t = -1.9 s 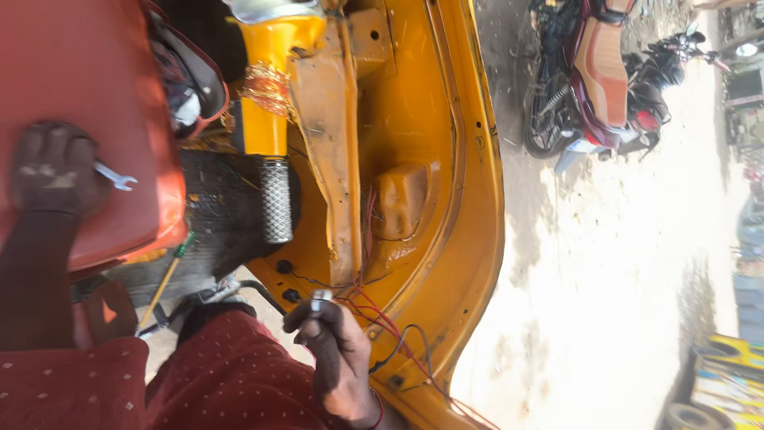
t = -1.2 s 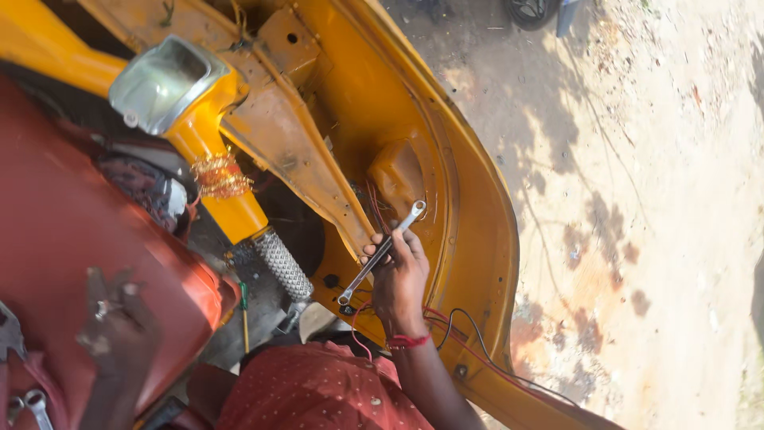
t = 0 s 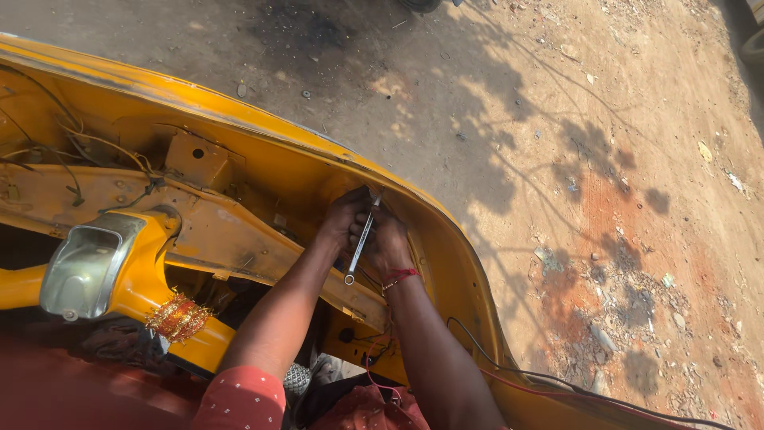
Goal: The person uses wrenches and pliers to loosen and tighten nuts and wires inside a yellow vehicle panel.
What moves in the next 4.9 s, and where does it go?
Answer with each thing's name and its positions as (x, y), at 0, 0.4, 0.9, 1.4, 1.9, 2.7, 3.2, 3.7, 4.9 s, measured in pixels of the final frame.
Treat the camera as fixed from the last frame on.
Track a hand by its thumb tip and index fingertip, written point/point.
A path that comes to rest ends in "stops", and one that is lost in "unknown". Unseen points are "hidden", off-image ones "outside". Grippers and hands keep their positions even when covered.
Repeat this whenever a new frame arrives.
long silver ring spanner: (363, 239) (341, 219) (360, 235) (391, 215) (336, 224) (355, 232) (337, 219) (376, 199) (378, 237)
left hand: (370, 198)/(370, 195) (357, 192)/(366, 190) (367, 187)/(371, 197) (365, 191)/(376, 187) (349, 187)/(363, 184) (365, 188)/(361, 197) (342, 180)/(355, 186) (347, 181)/(355, 184) (360, 185)/(368, 181)
right hand: (376, 207)/(365, 209) (370, 195)/(357, 195) (373, 198)/(363, 202) (391, 210)/(383, 213) (363, 195)/(347, 198) (371, 202)/(358, 207) (365, 190)/(348, 192) (372, 198)/(361, 203) (380, 199)/(371, 207)

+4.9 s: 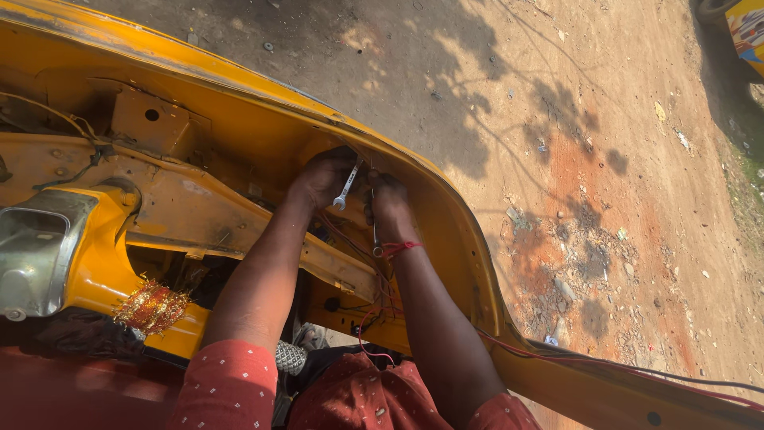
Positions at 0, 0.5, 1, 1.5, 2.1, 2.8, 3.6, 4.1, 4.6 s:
long silver ring spanner: (374, 215) (381, 179) (339, 198) (365, 208) (330, 193) (358, 210) (336, 202) (391, 182) (375, 203)
right hand: (375, 174)/(365, 184) (373, 178)/(366, 183) (353, 173)/(336, 180) (365, 176)/(355, 183) (357, 172)/(342, 171) (367, 170)/(354, 177) (358, 176)/(346, 178) (390, 179)/(392, 179) (377, 188)/(369, 193)

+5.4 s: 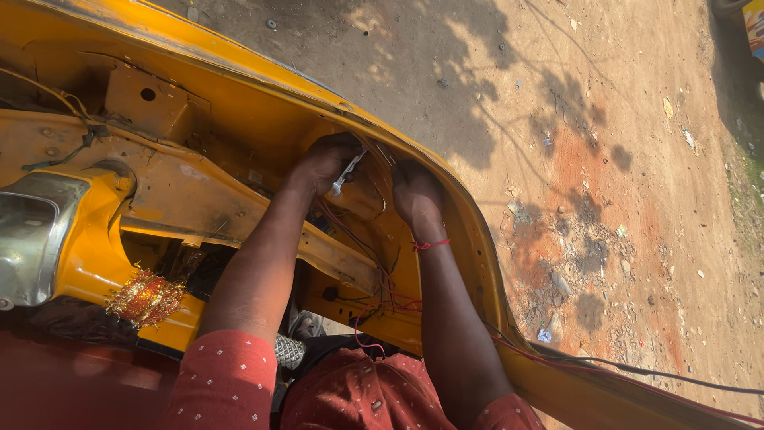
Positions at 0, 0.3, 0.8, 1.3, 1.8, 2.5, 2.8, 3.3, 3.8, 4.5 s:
small silver open-end wrench: (349, 170) (348, 179) (379, 195) (387, 196) stops
long silver ring spanner: (393, 166) (389, 156) (396, 157) (393, 147) (385, 145) (389, 139) (393, 148) (398, 149) stops
left hand: (363, 147)/(366, 147) (364, 148)/(362, 151) (381, 152)/(374, 162) (388, 153)/(380, 162) (389, 151)/(379, 160) (391, 144)/(380, 156) (392, 140)/(380, 151) (393, 148)/(385, 155) (390, 145)/(382, 153) (395, 141)/(384, 153)
right hand: (394, 168)/(395, 165) (384, 161)/(394, 146) (385, 155)/(391, 159) (387, 151)/(396, 160) (387, 152)/(394, 163) (389, 152)/(396, 159) (389, 150)/(397, 149) (385, 162)/(401, 154) (389, 149)/(400, 146) (394, 151)/(401, 157)

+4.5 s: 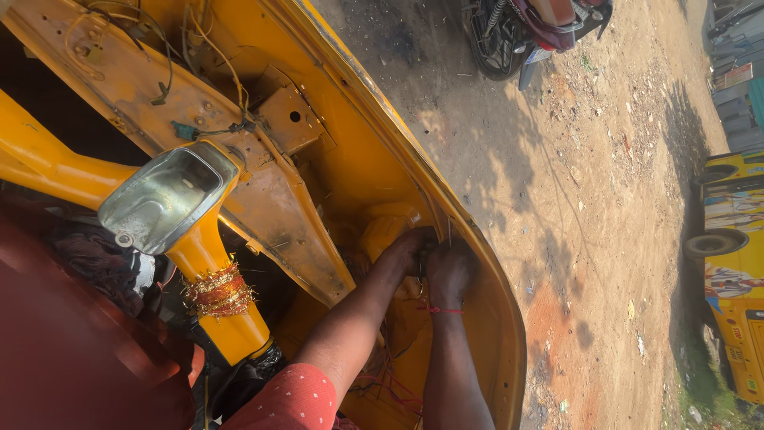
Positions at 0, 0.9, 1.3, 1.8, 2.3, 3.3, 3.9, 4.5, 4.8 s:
right hand: (444, 243)/(447, 249) (451, 243)/(453, 252) (449, 245)/(452, 249) (445, 241)/(448, 245) (447, 244)/(448, 246) (453, 237)/(455, 245) (452, 241)/(454, 226) (451, 239)/(451, 250) (447, 241)/(448, 246)

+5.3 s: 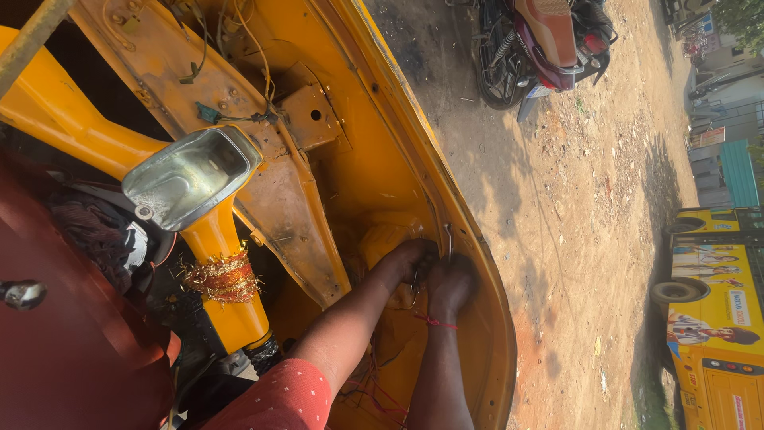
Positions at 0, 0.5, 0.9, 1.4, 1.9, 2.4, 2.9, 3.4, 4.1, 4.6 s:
right hand: (448, 253)/(448, 264) (450, 255)/(450, 265) (453, 255)/(453, 268) (451, 255)/(450, 271) (451, 257)/(453, 272) (451, 257)/(452, 265) (445, 257)/(446, 267) (448, 256)/(450, 266) (444, 258)/(449, 248) (447, 246)/(449, 245)

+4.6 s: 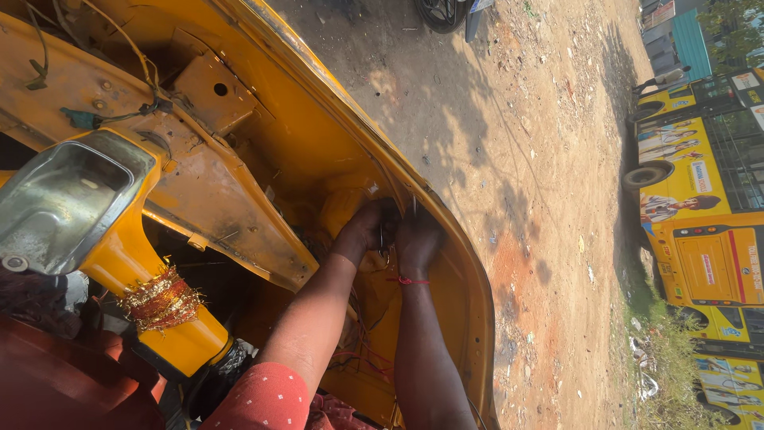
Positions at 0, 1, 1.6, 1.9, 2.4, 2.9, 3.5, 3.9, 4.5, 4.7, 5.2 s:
long silver ring spanner: (414, 209) (410, 205) (413, 208) (413, 208) (412, 216) (412, 279) hidden hidden (360, 333) stops
left hand: (396, 205)/(392, 208) (394, 201)/(389, 206) (394, 203)/(391, 210) (393, 201)/(393, 207) (389, 202)/(391, 206) (396, 211)/(405, 208) (404, 202)/(408, 198) (401, 199)/(403, 196) (396, 199)/(403, 198) (397, 200)/(404, 199) (403, 213)/(407, 204)
right hand: (412, 202)/(415, 200) (406, 209)/(407, 187) (405, 216)/(413, 193) (403, 205)/(411, 199) (400, 199)/(407, 202) (403, 239)/(397, 247) (313, 297)/(319, 289) (316, 293)/(323, 285) (430, 211)/(423, 202) (423, 208)/(416, 202) (424, 207)/(425, 205)

